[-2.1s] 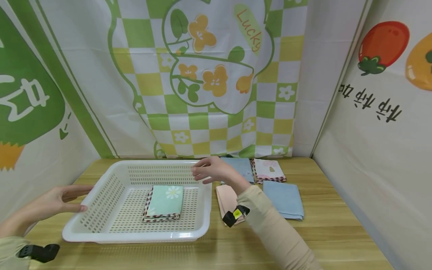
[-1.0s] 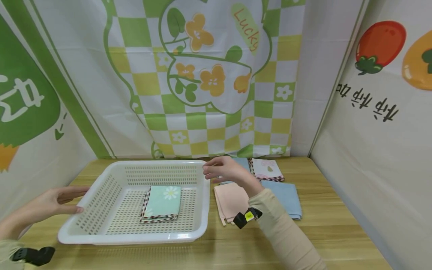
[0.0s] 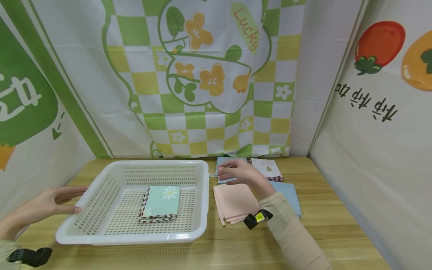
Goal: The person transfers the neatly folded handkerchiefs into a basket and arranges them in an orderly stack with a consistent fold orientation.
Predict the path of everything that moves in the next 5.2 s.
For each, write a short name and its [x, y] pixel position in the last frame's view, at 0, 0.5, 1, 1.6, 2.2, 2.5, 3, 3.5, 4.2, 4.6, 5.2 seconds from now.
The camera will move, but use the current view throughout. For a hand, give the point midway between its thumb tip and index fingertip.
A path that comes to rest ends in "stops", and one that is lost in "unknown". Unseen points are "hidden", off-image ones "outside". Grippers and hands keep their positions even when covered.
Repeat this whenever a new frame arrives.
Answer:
right hand: [213, 168] [219, 171] [229, 171] [239, 172] [246, 175] [251, 175] [259, 175] [266, 177] [276, 180] [282, 181] [286, 183]

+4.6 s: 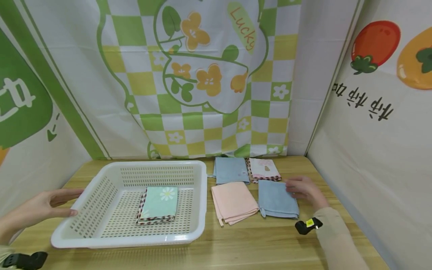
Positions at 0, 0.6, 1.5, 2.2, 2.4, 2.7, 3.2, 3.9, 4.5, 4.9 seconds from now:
right hand: [280, 181] [284, 183] [288, 187] [286, 189] stops

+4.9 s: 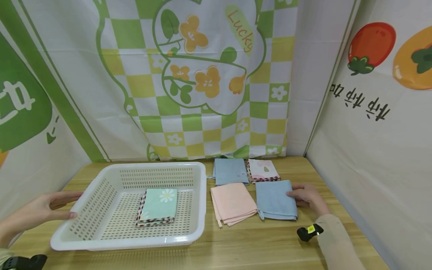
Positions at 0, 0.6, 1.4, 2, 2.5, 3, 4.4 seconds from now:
folded light blue handkerchief: [275, 199] [276, 198] [276, 197] [278, 196] [278, 194] [277, 193] [276, 185]
right hand: [283, 190] [283, 189] [282, 187] [282, 184] [281, 181] [280, 179] [278, 171]

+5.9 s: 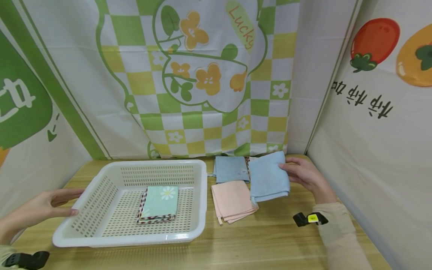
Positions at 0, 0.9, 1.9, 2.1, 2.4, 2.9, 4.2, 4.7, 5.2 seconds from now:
folded light blue handkerchief: [269, 176] [258, 171] [245, 166] [243, 165] [240, 165] [233, 164] [217, 164] [211, 167] [203, 170]
right hand: [272, 163] [263, 157] [251, 151] [249, 150] [245, 149] [239, 149] [223, 149] [216, 151] [208, 153]

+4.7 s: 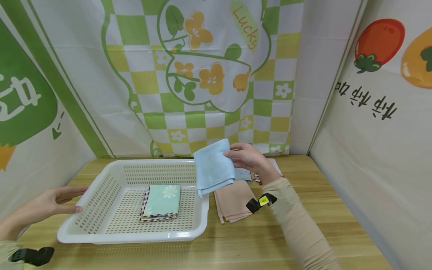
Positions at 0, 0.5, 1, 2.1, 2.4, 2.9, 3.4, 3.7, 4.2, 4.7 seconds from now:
folded light blue handkerchief: [214, 167] [205, 169] [199, 171] [187, 176] [184, 179] [180, 181] [174, 183] [171, 185] [166, 186] [163, 186]
right hand: [219, 151] [211, 152] [205, 155] [193, 160] [190, 161] [186, 164] [180, 167] [177, 168] [172, 168] [170, 169]

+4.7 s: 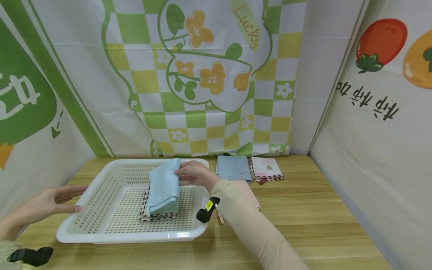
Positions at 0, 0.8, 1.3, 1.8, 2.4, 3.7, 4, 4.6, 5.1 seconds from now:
folded light blue handkerchief: [163, 186] [158, 188] [156, 190] [155, 193] [158, 195] [161, 197] stops
right hand: [170, 169] [166, 173] [163, 175] [162, 178] [166, 179] [173, 179] [174, 178] [175, 176] [178, 173]

